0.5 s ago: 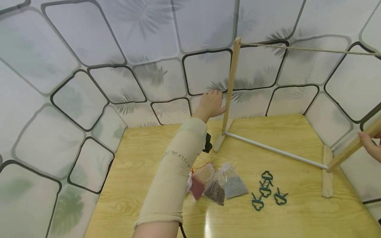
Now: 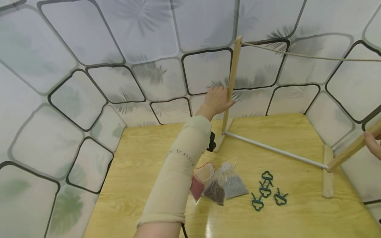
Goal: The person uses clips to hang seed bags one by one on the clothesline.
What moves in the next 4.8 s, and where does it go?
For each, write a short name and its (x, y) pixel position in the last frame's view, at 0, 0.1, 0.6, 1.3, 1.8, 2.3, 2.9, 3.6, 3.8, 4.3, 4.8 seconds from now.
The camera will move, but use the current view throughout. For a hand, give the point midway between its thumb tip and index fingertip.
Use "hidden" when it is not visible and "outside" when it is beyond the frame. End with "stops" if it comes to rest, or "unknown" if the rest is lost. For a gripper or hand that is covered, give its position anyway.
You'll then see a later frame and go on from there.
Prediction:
wooden clothesline rack: (275, 150) (275, 150) (270, 150) (253, 146) (242, 144) (235, 144) (222, 145) (218, 146) stops
left hand: (230, 97) (230, 98) (221, 99) (202, 102) (190, 105) (180, 108) (166, 113) (161, 117) (161, 120) (172, 133) (186, 145)

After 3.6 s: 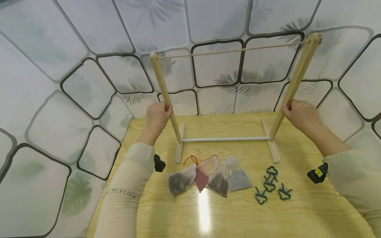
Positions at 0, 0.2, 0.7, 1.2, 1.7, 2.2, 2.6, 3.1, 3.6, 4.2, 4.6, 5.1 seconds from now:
mesh bag of brown seeds: (219, 182) (219, 182) (219, 182) (219, 182) (219, 182) (219, 182) (219, 182) (219, 182) (220, 182) (219, 180) (221, 176) (224, 164)
green plastic clip: (285, 193) (285, 193) (285, 193) (285, 193) (285, 193) (285, 193) (285, 193) (285, 193) (284, 191) (285, 185) (284, 173) (279, 161)
left hand: (169, 109) (169, 111) (179, 126) (193, 138) (204, 148) (215, 159) (222, 161) (224, 166) (222, 171) (221, 170) (222, 167) (224, 159)
right hand: (287, 111) (287, 112) (287, 126) (286, 137) (284, 150) (284, 162) (285, 174) (284, 183) (285, 185) (283, 178) (281, 167) (278, 156)

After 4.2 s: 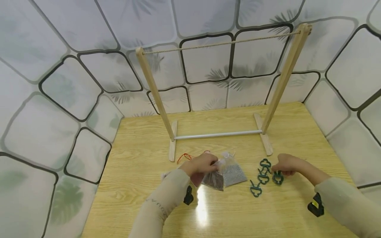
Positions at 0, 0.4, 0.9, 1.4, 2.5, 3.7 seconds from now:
mesh bag of brown seeds: (214, 177) (216, 173) (219, 160) (218, 151) (229, 132) (249, 98)
green plastic clip: (278, 178) (277, 166) (272, 155) (268, 149) (281, 114) (283, 64)
left hand: (216, 167) (217, 164) (218, 155) (217, 145) (225, 125) (243, 91)
right hand: (276, 171) (274, 160) (271, 150) (267, 145) (278, 110) (288, 61)

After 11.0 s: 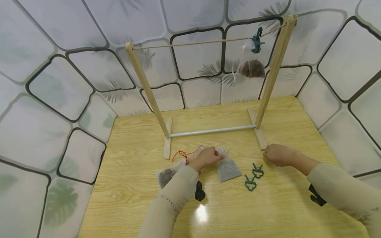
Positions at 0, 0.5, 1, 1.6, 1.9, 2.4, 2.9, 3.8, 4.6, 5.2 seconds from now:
mesh bag of gray seeds: (227, 168) (227, 168) (227, 168) (228, 168) (228, 168) (228, 167) (229, 165) (228, 151) (225, 130) (224, 109)
green plastic clip: hidden hidden hidden (277, 165) (277, 166) (274, 163) (271, 159) (259, 144) (254, 122) (244, 99)
left hand: (218, 158) (219, 156) (221, 156) (220, 156) (220, 156) (222, 156) (224, 155) (224, 147) (222, 123) (220, 101)
right hand: (269, 158) (269, 158) (273, 165) (270, 164) (268, 163) (265, 158) (264, 152) (255, 138) (252, 118) (246, 93)

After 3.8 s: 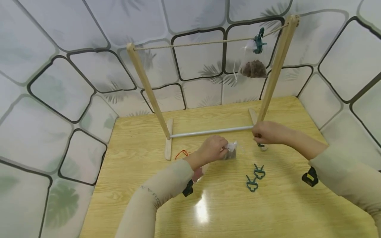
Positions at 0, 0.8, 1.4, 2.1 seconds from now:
mesh bag of gray seeds: (229, 152) (227, 130) (226, 110) (219, 89)
green plastic clip: (261, 144) (256, 123) (247, 101) (230, 58)
left hand: (225, 147) (223, 123) (221, 102) (214, 81)
right hand: (257, 139) (254, 118) (248, 94) (234, 54)

